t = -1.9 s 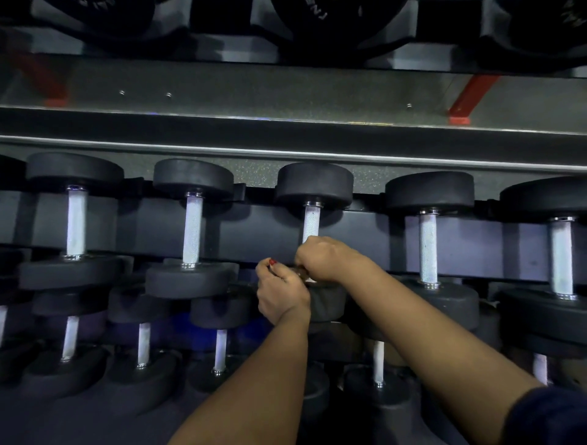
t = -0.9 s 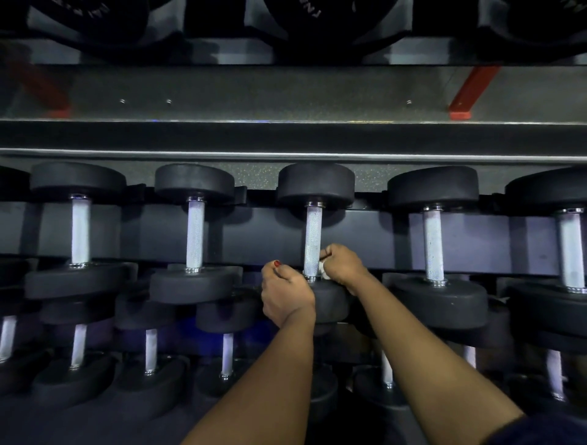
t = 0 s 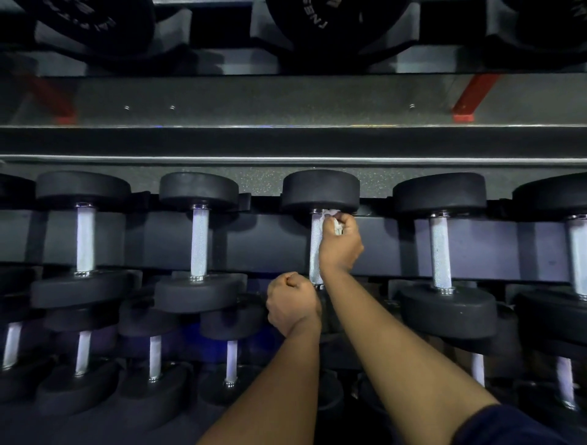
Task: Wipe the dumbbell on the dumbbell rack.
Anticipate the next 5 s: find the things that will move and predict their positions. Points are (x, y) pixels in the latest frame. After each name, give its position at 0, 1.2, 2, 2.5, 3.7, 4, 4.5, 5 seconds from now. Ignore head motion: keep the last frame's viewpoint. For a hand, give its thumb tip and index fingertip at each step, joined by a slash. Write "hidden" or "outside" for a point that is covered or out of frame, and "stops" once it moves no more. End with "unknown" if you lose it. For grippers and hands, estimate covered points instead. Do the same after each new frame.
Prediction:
crumpled white wipe: (334, 222) (312, 214) (328, 222) (320, 271) (305, 244) (306, 254) (314, 279) (288, 305)
left hand: (289, 280)/(296, 271) (289, 279)/(295, 272) (289, 280)/(296, 272) (289, 279)/(296, 272) (289, 278)/(294, 273) (287, 278)/(291, 273) (294, 276)/(297, 274) (283, 304)/(281, 295)
right hand: (331, 220)/(332, 218) (319, 231)/(315, 212) (328, 226)/(328, 222) (324, 268)/(312, 271) (308, 275)/(308, 275) (313, 279)/(309, 281) (313, 278)/(301, 273) (302, 289)/(281, 292)

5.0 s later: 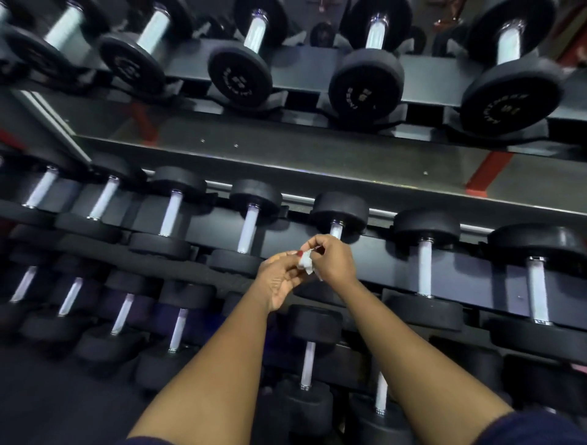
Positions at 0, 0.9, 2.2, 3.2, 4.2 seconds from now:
crumpled white wipe: (306, 261) (241, 237) (261, 218) hidden (231, 249)
left hand: (303, 259)/(303, 255) (234, 236)/(238, 230) (251, 264)/(219, 239) (249, 266)/(220, 236) (248, 264)/(219, 234)
right hand: (317, 254)/(303, 251) (243, 241)/(240, 228) (260, 223)/(262, 214) (239, 243)/(237, 244) (236, 247)/(231, 248)

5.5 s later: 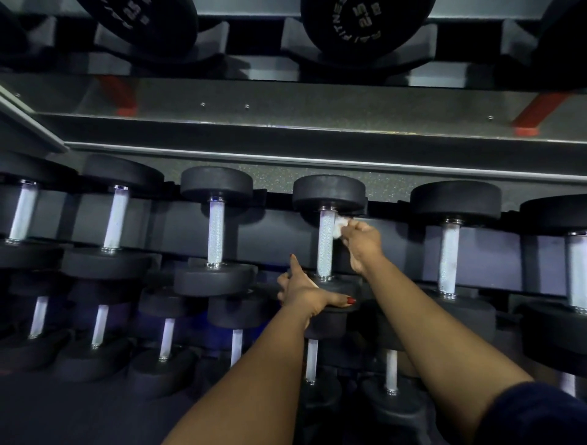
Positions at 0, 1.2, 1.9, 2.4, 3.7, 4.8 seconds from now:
crumpled white wipe: (340, 227) (327, 215) (326, 254) (323, 228) (322, 261) (218, 242)
left hand: (353, 302)/(292, 253) (351, 302)/(292, 253) (354, 303)/(293, 252) (355, 303)/(293, 253) (319, 285)/(290, 271) (184, 264)/(190, 269)
right hand: (337, 230)/(338, 223) (336, 223)/(333, 211) (323, 256)/(314, 258) (327, 238)/(326, 233) (335, 263)/(324, 254) (223, 245)/(221, 238)

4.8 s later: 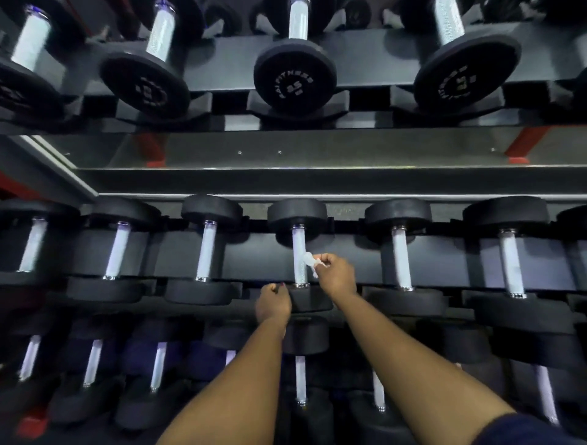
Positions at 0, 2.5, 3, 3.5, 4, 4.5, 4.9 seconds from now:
crumpled white wipe: (312, 262) (307, 237) (297, 248) (293, 270) (294, 272) stops
right hand: (318, 265)/(312, 260) (307, 235)/(303, 238) (305, 249)/(301, 244) (304, 274)/(301, 278) (282, 277)/(275, 280) (281, 276)/(279, 276) (302, 283)/(290, 271)

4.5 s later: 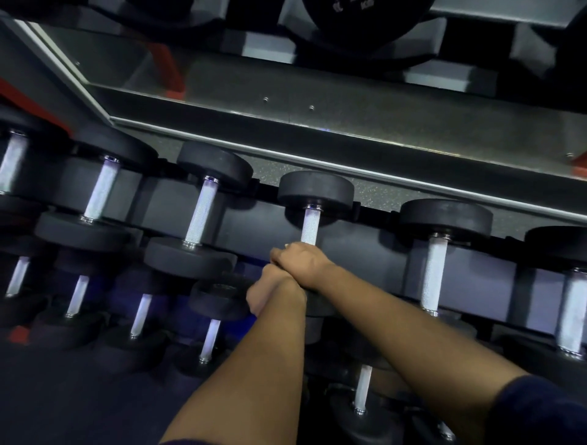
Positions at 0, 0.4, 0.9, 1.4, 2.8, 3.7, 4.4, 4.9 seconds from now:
crumpled white wipe: (299, 265) (299, 268) (300, 270) (313, 274) (316, 213) (301, 223) (307, 215) (311, 208)
right hand: (282, 261)/(280, 260) (306, 277)/(295, 259) (298, 271)/(294, 262) (310, 276)/(310, 270) (318, 214)/(316, 223) (314, 218)/(314, 214) unknown

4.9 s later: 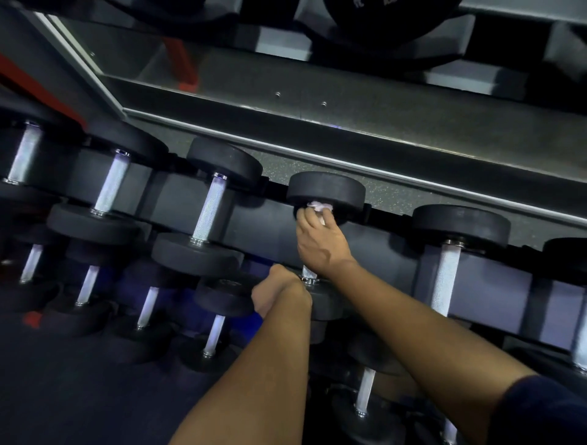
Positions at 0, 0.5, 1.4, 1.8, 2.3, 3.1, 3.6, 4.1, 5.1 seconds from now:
crumpled white wipe: (320, 209) (323, 212) (334, 223) (305, 249) (298, 263) (201, 210) (198, 224) (221, 223) (199, 200)
left hand: (275, 265)/(273, 278) (278, 266)/(277, 278) (297, 260)/(299, 273) (312, 281)/(305, 291) (291, 300)/(297, 284) (168, 254)/(192, 243) (180, 228)/(176, 241) (184, 229)/(172, 241) (167, 230)/(173, 240)
right hand: (308, 239)/(311, 226) (308, 240)/(308, 233) (323, 224)/(329, 226) (309, 273)/(304, 268) (311, 264)/(302, 257) (208, 211)/(209, 209) (204, 228)/(201, 222) (219, 221)/(218, 227) (204, 199)/(208, 204)

